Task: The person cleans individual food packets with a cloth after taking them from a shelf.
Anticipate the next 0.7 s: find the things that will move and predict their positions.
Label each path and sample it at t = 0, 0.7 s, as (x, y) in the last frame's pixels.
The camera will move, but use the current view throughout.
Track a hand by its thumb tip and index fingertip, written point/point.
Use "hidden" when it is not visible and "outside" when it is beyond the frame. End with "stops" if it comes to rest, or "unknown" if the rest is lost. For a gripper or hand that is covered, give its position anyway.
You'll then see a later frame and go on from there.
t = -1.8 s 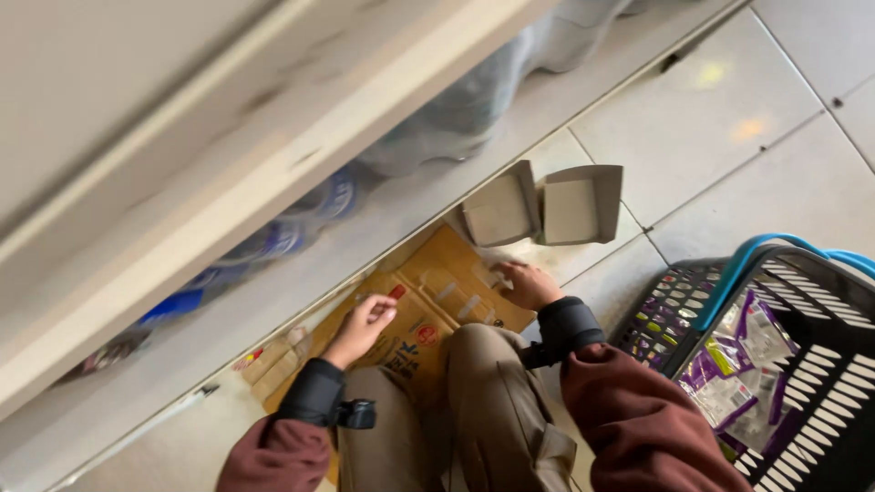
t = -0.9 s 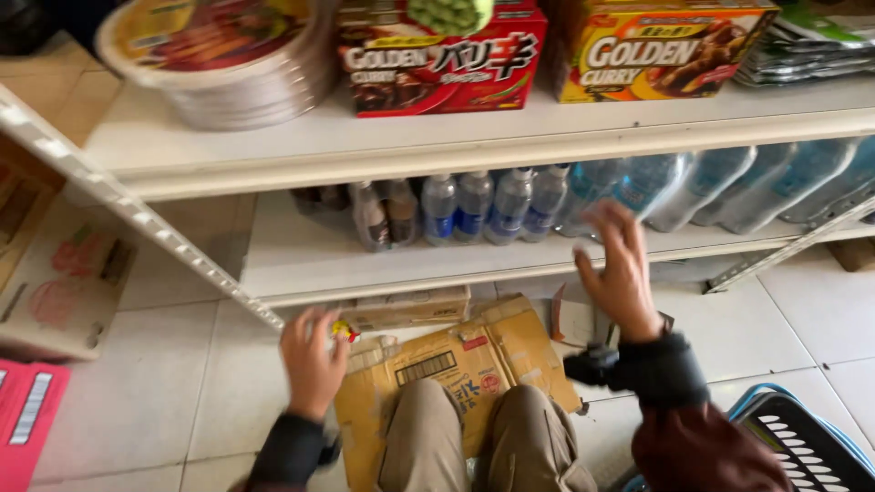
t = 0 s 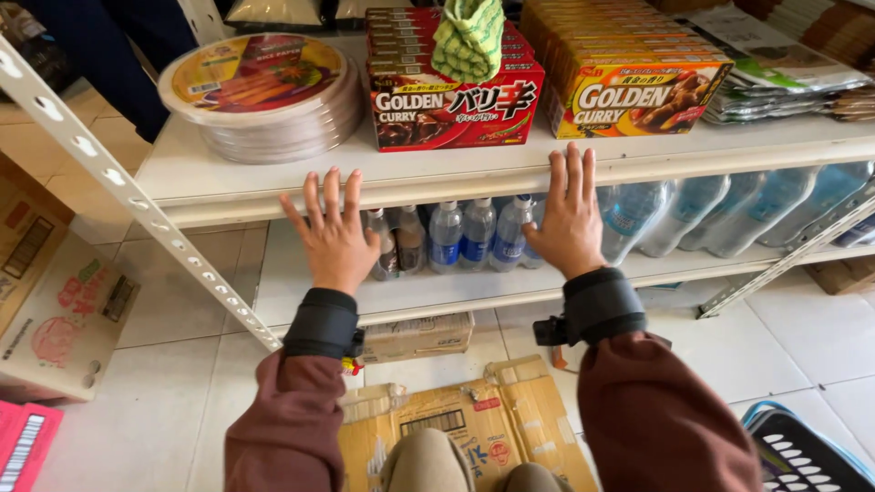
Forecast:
green cleaning cloth: (468, 41) (459, 60)
right hand: (531, 220)/(562, 147) (475, 104)/(486, 62)

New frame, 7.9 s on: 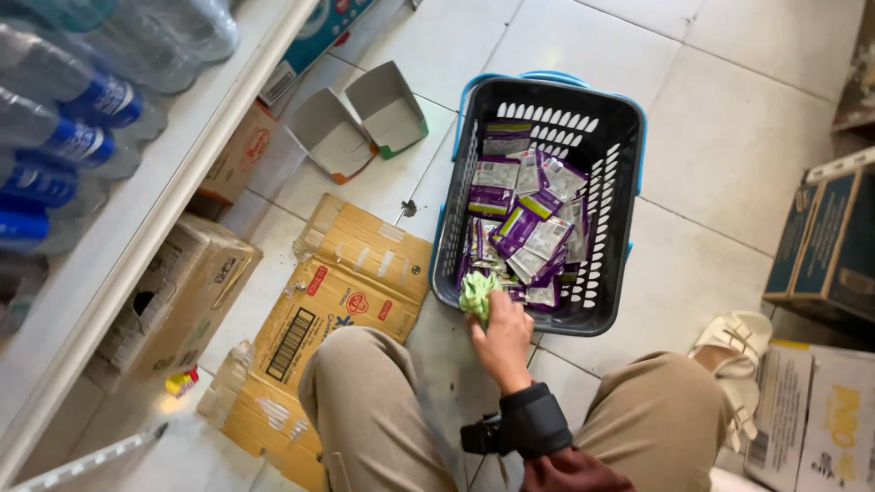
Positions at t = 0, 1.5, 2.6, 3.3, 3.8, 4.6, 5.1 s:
green cleaning cloth: (477, 295) (505, 282) (451, 348) (255, 481) outside (295, 460) (251, 418)
purple soup base packet: hidden hidden (408, 293) (255, 361) (262, 356) (250, 386) (278, 424)
left hand: (111, 347)/(74, 323) (489, 252)/(482, 245) (396, 298)/(397, 290) (244, 433)/(291, 348) (248, 388)/(283, 344) (275, 402)/(280, 383) (256, 454)/(275, 424)
right hand: (475, 316)/(494, 298) (506, 267)/(520, 269) (467, 351)/(453, 328) (271, 479)/(258, 450) outside/(272, 465) (326, 452)/(302, 416) (261, 434)/(288, 406)

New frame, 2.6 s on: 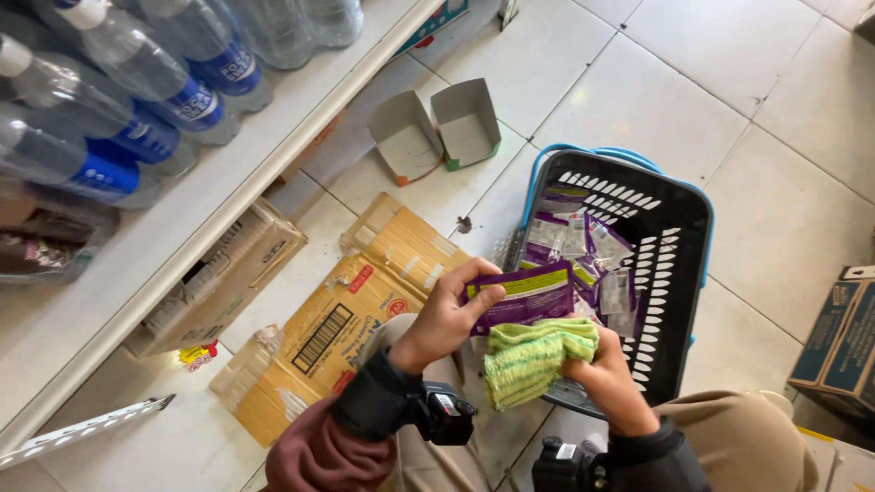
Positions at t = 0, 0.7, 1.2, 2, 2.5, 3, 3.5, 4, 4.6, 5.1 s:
green cleaning cloth: (536, 358) (364, 427) (369, 442) (406, 418) (395, 367) (290, 455) (280, 411) (275, 420) outside outside
purple soup base packet: (520, 297) (368, 321) (369, 318) (358, 342) (363, 385) (285, 430) (294, 438) (319, 429) (307, 491) outside
left hand: (509, 298)/(508, 292) (346, 383)/(382, 319) (335, 345)/(369, 314) (366, 364)/(368, 348) (342, 407)/(355, 385) (254, 439)/(292, 393) (238, 442)/(290, 385) (263, 424)/(312, 370) (247, 491)/(287, 429) outside/(284, 447)
right hand: (553, 365)/(541, 340) (376, 430)/(374, 399) (406, 455)/(384, 417) (440, 418)/(422, 380) (400, 384)/(438, 365) outside/(271, 452) (312, 446)/(261, 438) (313, 460)/(257, 459) outside outside

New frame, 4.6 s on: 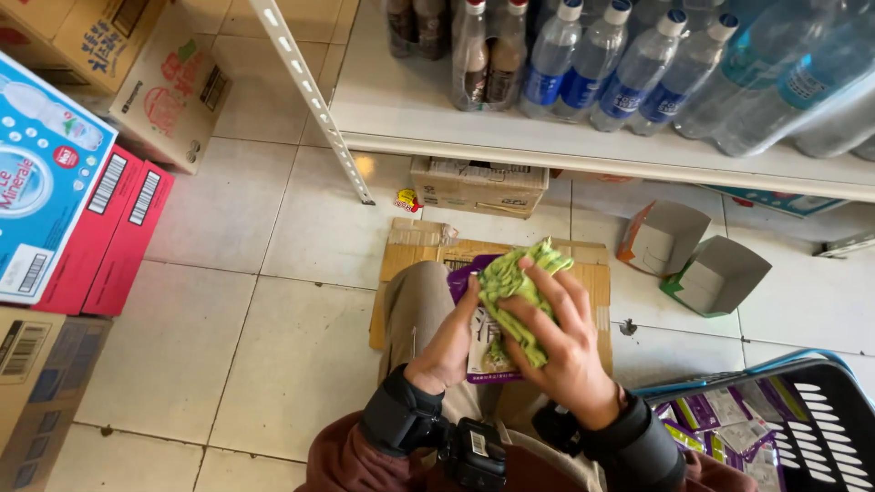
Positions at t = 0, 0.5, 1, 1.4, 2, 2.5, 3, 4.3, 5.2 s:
green cleaning cloth: (520, 294) (503, 298) (491, 288) (474, 321) (473, 304) (474, 324) (507, 286) (465, 320) (460, 348)
purple soup base packet: (489, 318) (476, 323) (469, 322) (463, 300) (464, 306) (450, 299) (456, 309) (489, 289) (463, 294)
left hand: (471, 279)/(517, 278) (456, 285)/(506, 284) (439, 281)/(494, 278) (416, 276)/(477, 277) (418, 280)/(473, 277) (401, 271)/(459, 265) (430, 282)/(463, 277) (455, 295)/(485, 284) (420, 284)/(477, 287)
right hand: (514, 331)/(509, 298) (494, 343)/(483, 308) (485, 339)/(456, 297) (467, 362)/(448, 327) (473, 346)/(446, 320) (476, 362)/(453, 332) (477, 327)/(505, 253) (472, 345)/(477, 289) (474, 369)/(473, 334)

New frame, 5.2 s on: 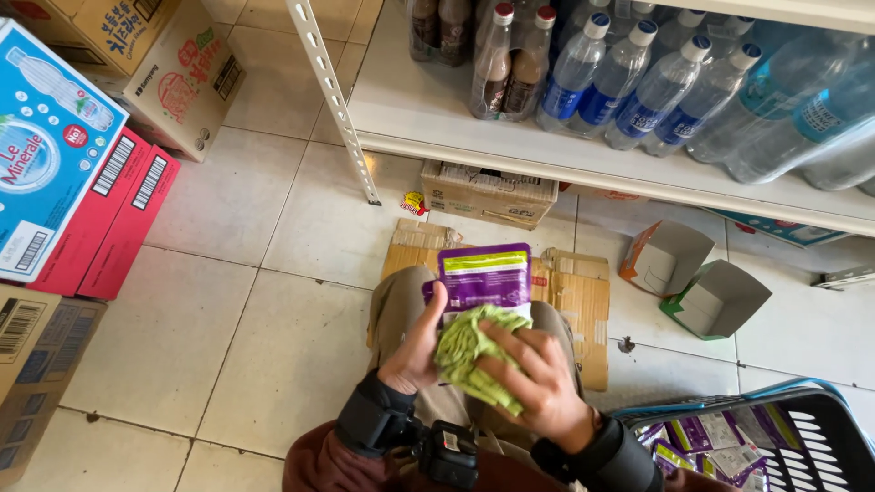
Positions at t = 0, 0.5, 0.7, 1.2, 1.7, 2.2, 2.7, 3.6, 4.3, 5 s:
green cleaning cloth: (480, 354) (491, 318) (479, 344) (588, 286) (658, 328) (655, 345) (739, 327) (647, 299) (571, 325) (546, 308)
purple soup base packet: (485, 301) (481, 314) (463, 299) (543, 313) (624, 320) (622, 330) (619, 314) stops
purple soup base packet: hidden hidden hidden (524, 338) (621, 309) (584, 315) (644, 285) (594, 326) (580, 296) (561, 274)
left hand: (441, 286)/(497, 295) (442, 298)/(488, 305) (422, 285)/(477, 295) (528, 279)/(552, 298) (636, 314)/(641, 316) (587, 317)/(586, 327) (630, 263)/(643, 293) (561, 277)/(615, 308) (539, 257)/(601, 293) (498, 233)/(567, 254)
right hand: (491, 377)/(496, 341) (498, 346)/(504, 312) (490, 379)/(486, 346) (574, 304)/(590, 277) (636, 338)/(667, 323) (633, 339)/(652, 342) (719, 318)/(747, 336) (616, 331)/(633, 285) (573, 359)/(566, 314) (541, 339)/(527, 305)

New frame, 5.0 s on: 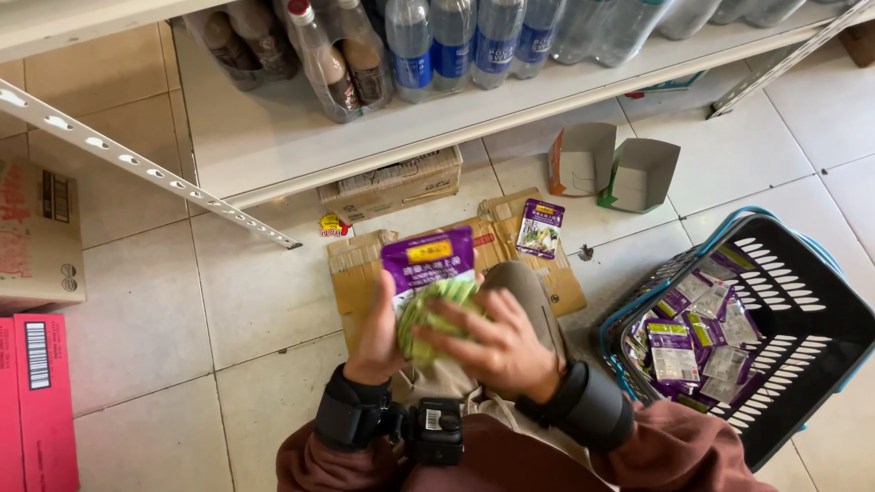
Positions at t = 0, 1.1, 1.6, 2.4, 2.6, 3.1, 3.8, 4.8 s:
green cleaning cloth: (437, 318) (446, 315) (428, 311) (540, 269) (548, 249) (531, 241) (760, 259) (681, 370)
purple soup base packet: (432, 284) (456, 276) (429, 269) (493, 279) (497, 270) (484, 262) (494, 227) (494, 227)
left hand: (359, 274)/(437, 251) (408, 249)/(481, 240) (394, 254)/(457, 236) (477, 273)/(464, 251) (489, 261)/(486, 253) (482, 256)/(477, 255) (672, 256)/(671, 253) (666, 361)/(655, 340)
right hand: (450, 346)/(416, 331) (452, 345)/(431, 322) (438, 337)/(415, 317) (513, 280)/(537, 252) (525, 268)/(552, 249) (516, 252)/(540, 236) (724, 259)/(767, 255) (680, 370)/(681, 368)

